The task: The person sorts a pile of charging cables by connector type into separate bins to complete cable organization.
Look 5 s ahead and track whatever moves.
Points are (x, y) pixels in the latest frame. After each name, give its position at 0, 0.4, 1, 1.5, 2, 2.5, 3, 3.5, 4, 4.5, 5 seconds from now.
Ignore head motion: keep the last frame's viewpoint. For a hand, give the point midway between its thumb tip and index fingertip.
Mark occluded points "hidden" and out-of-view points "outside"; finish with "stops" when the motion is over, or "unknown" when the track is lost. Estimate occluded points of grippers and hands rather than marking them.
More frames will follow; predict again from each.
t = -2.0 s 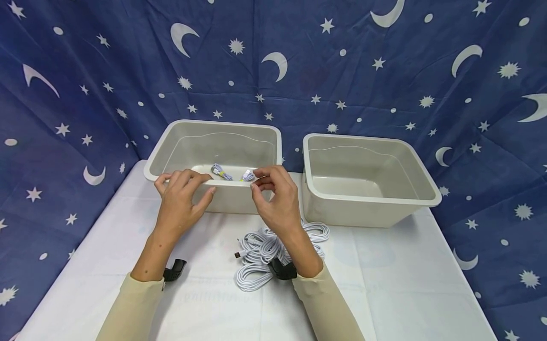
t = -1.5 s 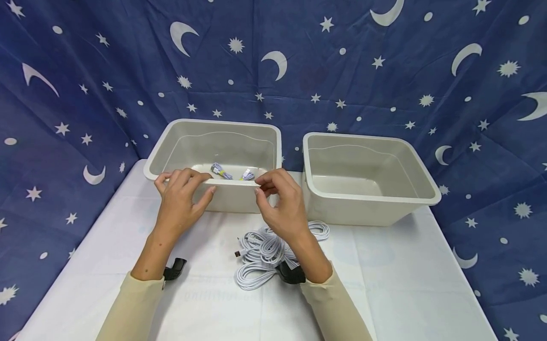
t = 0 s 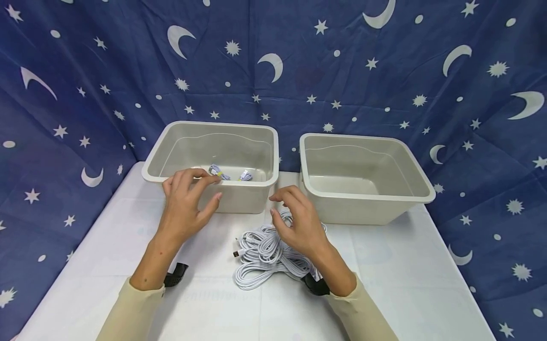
coiled white charging cable: (272, 241) (272, 241) (272, 241) (272, 241) (272, 241) (272, 241) (272, 241) (281, 247) (288, 247) (297, 247) (306, 255)
left hand: (219, 188) (234, 195) (249, 206) (260, 212) (272, 213) (289, 207) (308, 204) (331, 203) (330, 206) (322, 198) (320, 196)
right hand: (271, 206) (274, 210) (278, 217) (287, 223) (291, 234) (284, 240) stops

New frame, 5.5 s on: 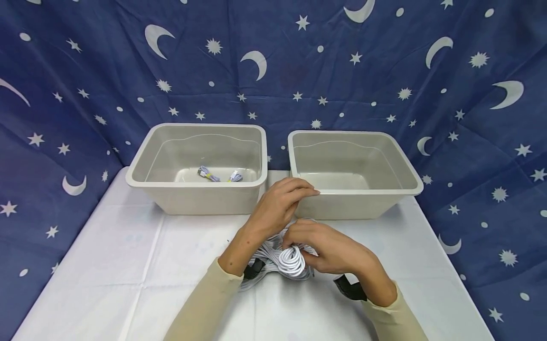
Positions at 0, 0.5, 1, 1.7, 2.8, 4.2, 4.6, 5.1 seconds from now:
coiled white charging cable: (291, 256) (307, 239) (320, 226) (340, 214) (364, 192) (353, 182) (351, 182) (348, 180)
right hand: (291, 252) (303, 239) (318, 228) (341, 211) (363, 189) (355, 180) stops

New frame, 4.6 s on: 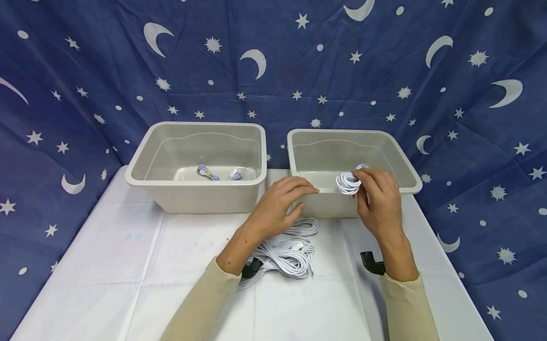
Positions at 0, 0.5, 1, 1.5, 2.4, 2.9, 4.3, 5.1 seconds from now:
coiled white charging cable: (350, 181) (347, 179) (316, 183) hidden hidden hidden hidden hidden
right hand: (356, 177) (356, 174) (354, 180) (346, 188) (328, 200) (319, 206) (294, 225) (288, 237)

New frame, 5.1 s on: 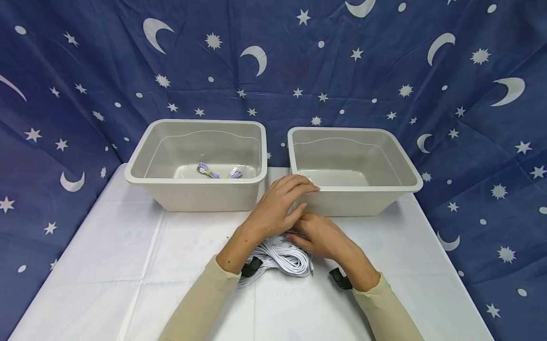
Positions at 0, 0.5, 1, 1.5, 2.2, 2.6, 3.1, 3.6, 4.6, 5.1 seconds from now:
coiled white charging cable: (279, 255) (279, 255) (279, 255) (279, 255) (272, 253) (280, 251) (291, 248) (305, 243) (323, 219) (330, 194)
right hand: (288, 235) (284, 242) (280, 251) (271, 254) (274, 250) (288, 250) (306, 244) (317, 242) (330, 221) (332, 202)

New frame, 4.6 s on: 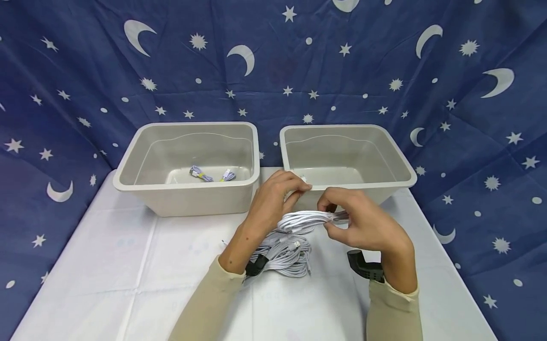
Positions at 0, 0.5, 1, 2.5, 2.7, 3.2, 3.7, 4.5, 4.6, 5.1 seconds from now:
coiled white charging cable: (315, 220) (320, 194) (337, 179) (338, 164) (337, 164) (305, 175) stops
right hand: (323, 221) (324, 201) (338, 184) (336, 170) (336, 171) (336, 173) (319, 194) (290, 232) (286, 237) (276, 254)

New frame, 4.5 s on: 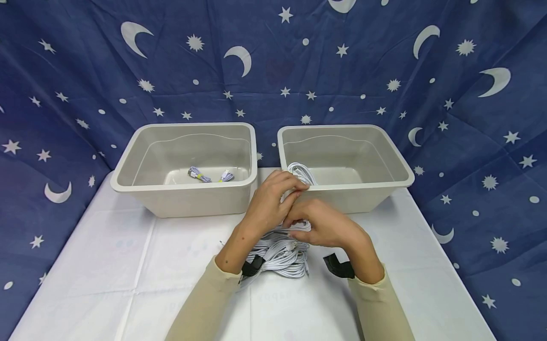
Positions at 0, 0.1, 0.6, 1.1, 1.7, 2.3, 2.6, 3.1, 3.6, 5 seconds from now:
coiled white charging cable: (276, 253) (276, 253) (276, 253) (276, 253) (264, 268) (268, 261) (268, 259) (271, 255) (273, 249) (284, 238)
right hand: (287, 232) (283, 237) (273, 254) (269, 263) (274, 256) (279, 252) (281, 253) (283, 251) (289, 244) (301, 234)

